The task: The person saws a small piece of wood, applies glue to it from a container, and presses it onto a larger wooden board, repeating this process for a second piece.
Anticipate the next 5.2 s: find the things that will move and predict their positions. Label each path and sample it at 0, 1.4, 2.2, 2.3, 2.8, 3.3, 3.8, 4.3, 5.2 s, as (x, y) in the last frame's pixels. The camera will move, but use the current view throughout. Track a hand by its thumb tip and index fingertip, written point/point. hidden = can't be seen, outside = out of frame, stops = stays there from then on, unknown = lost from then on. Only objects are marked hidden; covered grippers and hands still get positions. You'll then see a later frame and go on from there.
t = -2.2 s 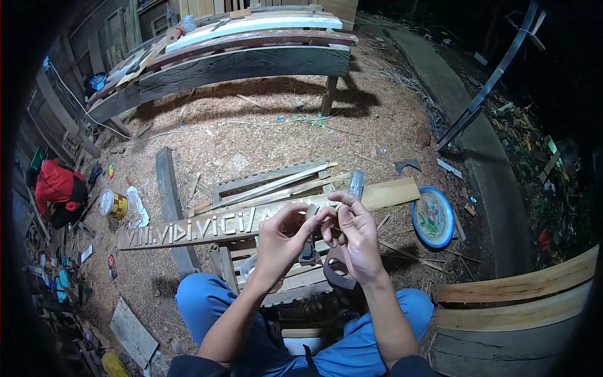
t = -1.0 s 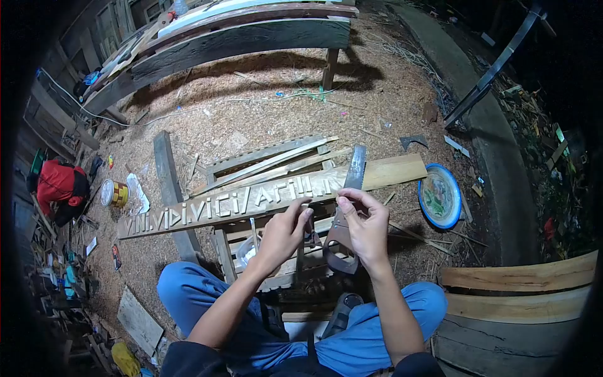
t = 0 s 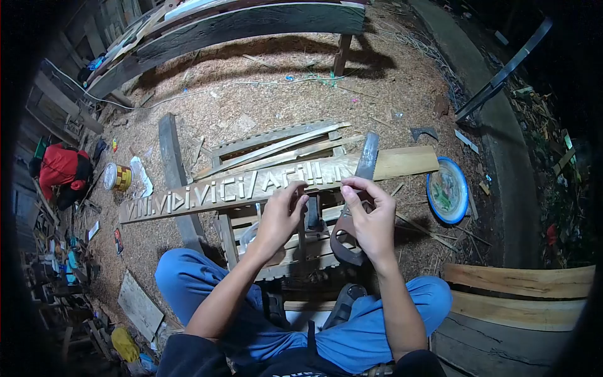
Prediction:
small wood piece: (340, 184) (316, 201) (266, 185) (266, 184) (259, 188) (258, 189) (262, 186) stops
clear plastic glue container: (250, 237) (250, 237) (262, 249) (263, 248) (270, 241) (267, 241) (256, 237) (254, 227) (254, 227)
wooden glue applicator stick: (259, 213) (259, 213) (259, 213) (259, 213) (259, 213) (260, 221) (261, 228) (271, 229) (268, 218)
thin wood strip: (301, 236) (300, 269) stops
left hand: (307, 196)/(304, 182) (311, 211)/(315, 193) (270, 190)/(264, 182) (266, 188)/(260, 179) (257, 187)/(250, 181) (256, 193)/(251, 183) (259, 189)/(255, 181) stops
right hand: (344, 186)/(343, 181) (319, 199)/(327, 177) (281, 245)/(279, 240) (279, 247)/(279, 242) (291, 243)/(291, 236) (274, 224)/(272, 217) (290, 228)/(285, 220) (284, 230)/(281, 218) (285, 215)/(287, 206)

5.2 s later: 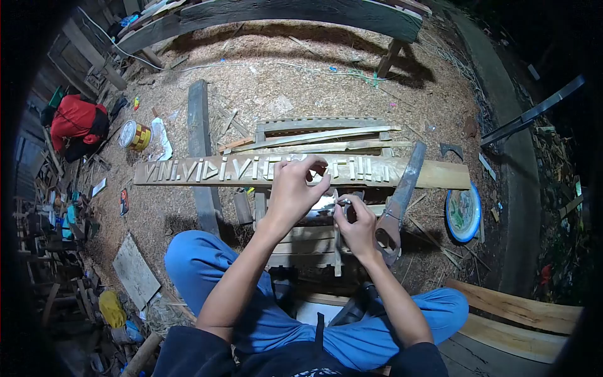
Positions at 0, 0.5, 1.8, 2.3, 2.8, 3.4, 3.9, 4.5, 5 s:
small wood piece: (327, 170) (340, 174) (434, 218) (422, 199) (412, 201) (409, 198) (411, 199) (425, 201) (427, 205)
wooden glue applicator stick: (332, 205) (375, 196) (486, 215) (477, 200) (464, 194) (465, 202) (462, 199) (472, 201) (476, 211)
left hand: (326, 174)/(322, 163) (339, 174)/(338, 163) (433, 227)/(431, 203) (423, 206)/(414, 186) (408, 208)/(398, 193) (408, 204)/(402, 189) (412, 205)/(407, 186) (413, 212)/(424, 172) (417, 212)/(426, 176)
right hand: (338, 205)/(341, 196) (379, 197)/(380, 191) (510, 211)/(501, 207) (501, 196)/(493, 194) (488, 190)/(480, 186) (486, 197)/(478, 192) (481, 193)/(473, 191) (491, 195)/(483, 192) (496, 208)/(493, 201)

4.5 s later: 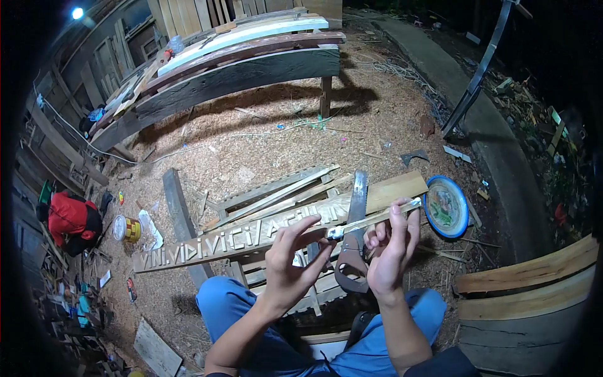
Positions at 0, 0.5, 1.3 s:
left hand: (327, 247)/(315, 213) (332, 246)/(323, 215) (332, 254)/(332, 230)
right hand: (398, 203)/(392, 203) (407, 214)/(405, 208) (407, 208)/(398, 205)

